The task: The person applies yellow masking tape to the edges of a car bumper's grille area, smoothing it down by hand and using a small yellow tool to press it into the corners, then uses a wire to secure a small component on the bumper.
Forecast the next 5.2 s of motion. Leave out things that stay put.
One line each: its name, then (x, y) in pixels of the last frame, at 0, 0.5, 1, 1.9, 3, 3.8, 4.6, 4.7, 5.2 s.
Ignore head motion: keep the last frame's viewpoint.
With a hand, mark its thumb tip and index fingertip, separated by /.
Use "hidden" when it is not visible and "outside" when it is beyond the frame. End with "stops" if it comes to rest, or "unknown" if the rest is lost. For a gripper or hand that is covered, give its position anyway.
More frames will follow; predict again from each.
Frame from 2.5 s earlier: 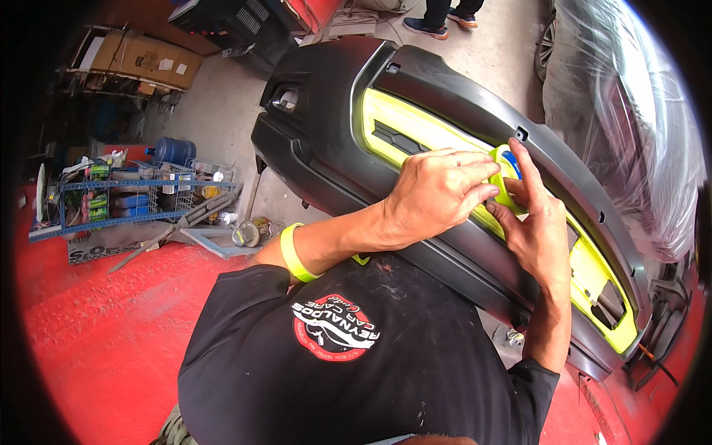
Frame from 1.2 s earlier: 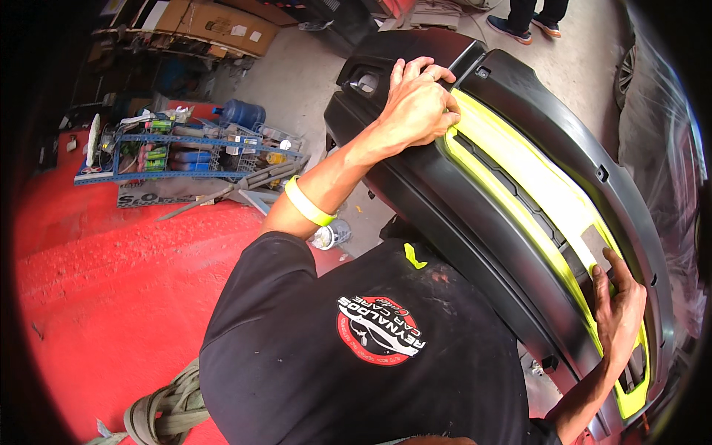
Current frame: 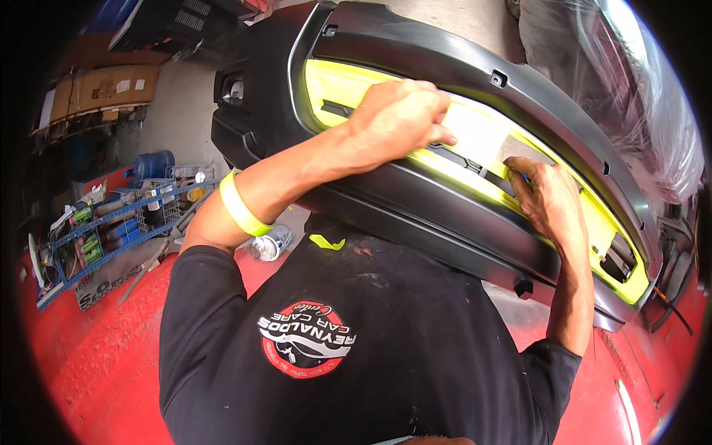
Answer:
roll of yellow masking tape: (521, 184) (512, 189) (516, 185) (526, 175) (561, 206) (541, 202) (511, 185) (513, 187) (522, 192)
left hand: (448, 138)/(430, 117) (492, 157)/(492, 151) (496, 163)/(491, 152) (500, 133)/(489, 123) (333, 93)/(328, 83) (324, 89)/(310, 74) (495, 171)/(502, 157) (489, 170)/(492, 162) (496, 171)/(493, 162)
right hand: (518, 176)/(512, 168) (505, 170)/(506, 171) (500, 181)/(502, 181) (527, 184)/(553, 106) (548, 190)/(553, 172) (533, 195)/(533, 176) (507, 183)/(503, 163) (508, 181)/(502, 161) (509, 174)/(510, 177)

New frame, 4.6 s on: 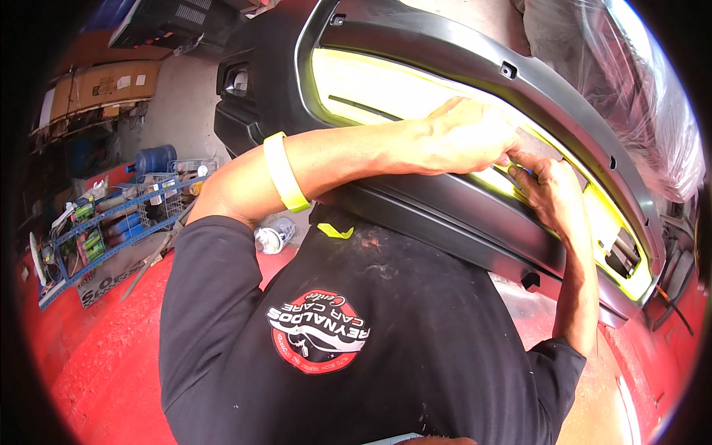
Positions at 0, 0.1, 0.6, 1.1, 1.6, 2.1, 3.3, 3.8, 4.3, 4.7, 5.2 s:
roll of yellow masking tape: (518, 178) (520, 180) (530, 185) (539, 190) (548, 196) (538, 164) (576, 203) (572, 206) (568, 200) (568, 200) (541, 197)
left hand: (503, 163)/(509, 149) (497, 162)/(500, 154) (503, 163)/(500, 154) (513, 175)/(511, 162) (512, 158)/(538, 128) (513, 157)/(508, 133) (332, 93)/(328, 82) (332, 92)/(328, 82) (316, 51)/(310, 41) (346, 114)/(326, 100) (356, 122)/(326, 107)
right hand: (515, 175)/(510, 156) (515, 173)/(509, 154) (516, 167)/(517, 169) (532, 177)/(536, 180) (557, 209)/(547, 178) (537, 172)/(560, 99) (564, 194)/(568, 172) (560, 200)/(563, 177) (557, 194)/(561, 166) (559, 191)/(559, 170) (541, 190)/(538, 183)

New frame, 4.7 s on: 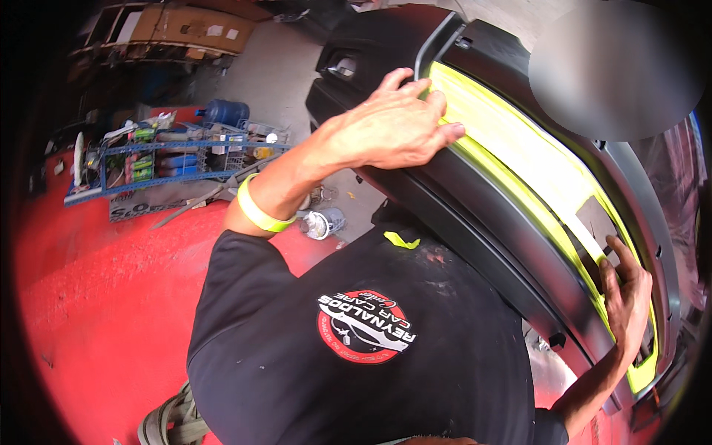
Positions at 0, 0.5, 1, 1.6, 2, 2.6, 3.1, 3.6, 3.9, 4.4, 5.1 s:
roll of yellow masking tape: (612, 274) (590, 264) (608, 282) (589, 269) (586, 260) (576, 249) (590, 259) (605, 269) (617, 283) (613, 283) (623, 282)
left hand: (451, 132)/(434, 112) (456, 141)/(430, 118) (453, 117)/(431, 105) (477, 136)/(451, 101) (557, 222)/(573, 191) (566, 229)/(562, 219) (569, 234)/(569, 222) (580, 196)/(595, 202) (555, 221)/(566, 228) (553, 237)/(563, 224) (552, 211)/(566, 212)
right hand: (607, 263)/(613, 244) (593, 258)/(591, 250) (606, 275)/(605, 259) (589, 266)/(587, 253) (592, 266)/(587, 230) (575, 238)/(576, 242) (580, 236)/(579, 240) (607, 276)/(606, 251) (618, 286)/(640, 234) (610, 289)/(652, 233) (623, 285)/(663, 243)

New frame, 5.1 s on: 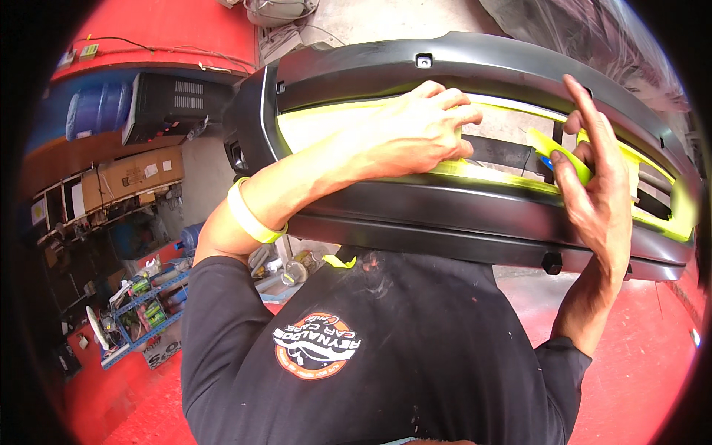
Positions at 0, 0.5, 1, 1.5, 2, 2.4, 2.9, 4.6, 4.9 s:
roll of yellow masking tape: (563, 161) (585, 182) (602, 199) (600, 179) (335, 230) (224, 220) (234, 202) (237, 180) (245, 183)
left hand: (448, 156)/(466, 145) (411, 258)/(438, 237) (438, 430)/(565, 336) (288, 438)/(412, 391) (330, 280)/(343, 239) (227, 233)/(242, 230) (234, 214)/(249, 213) (238, 194)/(251, 193) (250, 205)/(259, 199)

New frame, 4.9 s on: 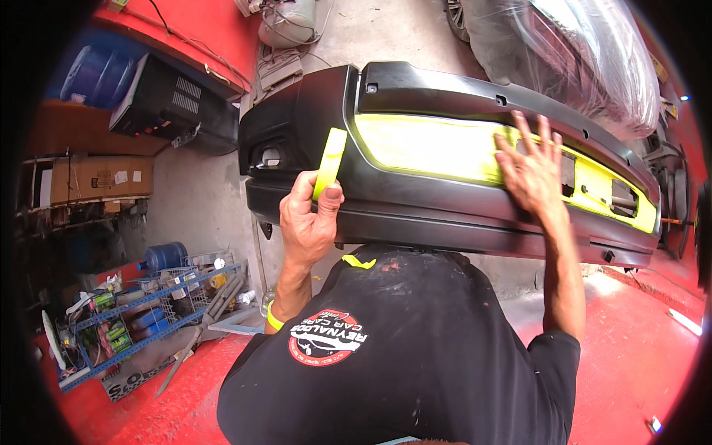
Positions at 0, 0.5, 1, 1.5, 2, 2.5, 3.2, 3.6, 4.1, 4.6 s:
roll of yellow masking tape: (329, 165) (334, 173) (340, 168) (332, 185) (335, 179) (321, 176) (316, 170) (373, 149) (353, 179) (504, 204)
small yellow utility knife: (592, 198) (592, 198) (592, 198) (592, 198) (592, 198) (592, 198) (592, 198) (590, 195) (588, 192) (617, 199)
left hand: (339, 186)/(333, 187) (339, 191)/(338, 190) (351, 189)/(341, 188) (346, 206)/(336, 203) (350, 201)/(339, 196) (336, 195)/(325, 191) (319, 186)/(322, 191) (373, 171)/(366, 151) (352, 193)/(307, 181) (515, 203)/(505, 182)
right hand: (496, 157)/(500, 138) (480, 155)/(491, 134) (515, 170)/(514, 148) (405, 151)/(403, 123) (502, 165)/(496, 143) (429, 175)/(422, 153) (514, 192)/(511, 178) (580, 197)/(586, 188) (590, 200)/(591, 188) (611, 203)/(618, 199)

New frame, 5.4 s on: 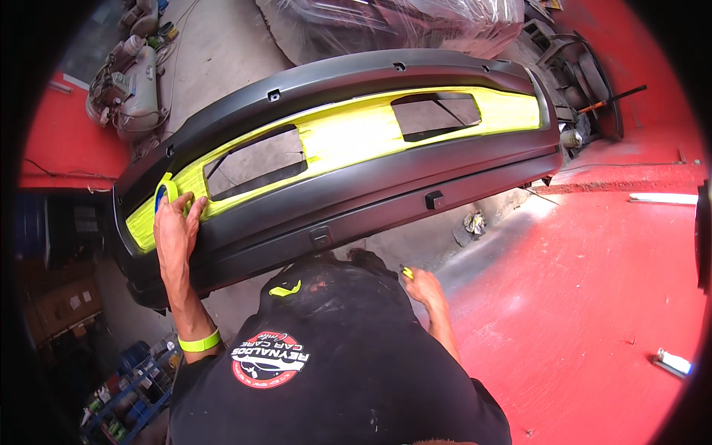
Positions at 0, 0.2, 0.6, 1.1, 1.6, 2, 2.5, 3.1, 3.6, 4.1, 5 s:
roll of yellow masking tape: (167, 200) (160, 197) (163, 192) (155, 197) (329, 288) (394, 244) (496, 227) (472, 193) (471, 188) (480, 192) hidden
small yellow utility knife: (407, 273) (387, 264) (434, 276) (395, 271) (422, 241) (445, 256) (454, 275) (504, 233) (503, 214) (506, 202) (469, 258)
thin black wire: hidden hidden hidden hidden (384, 209) (384, 209) (420, 197) (465, 183) (471, 176) (481, 188) (407, 208)
left hand: (202, 201)/(185, 195) (195, 206)/(179, 194) (196, 201)/(183, 191) (184, 204)/(179, 196) (350, 309)/(349, 303) (395, 257)/(402, 256) (518, 194)/(512, 214) (488, 201)/(481, 200) (483, 197)/(479, 193) (487, 199)/(485, 199) (339, 252)/(335, 249)
right hand: (401, 274)/(407, 274) (382, 262)/(384, 266) (426, 272)/(421, 277) (388, 269)/(391, 275) (412, 241)/(410, 250) (436, 251)/(438, 253) (462, 270)/(453, 268) (498, 243)/(501, 235) (506, 221)/(504, 218) (513, 213)/(511, 206) (471, 253)/(467, 266)

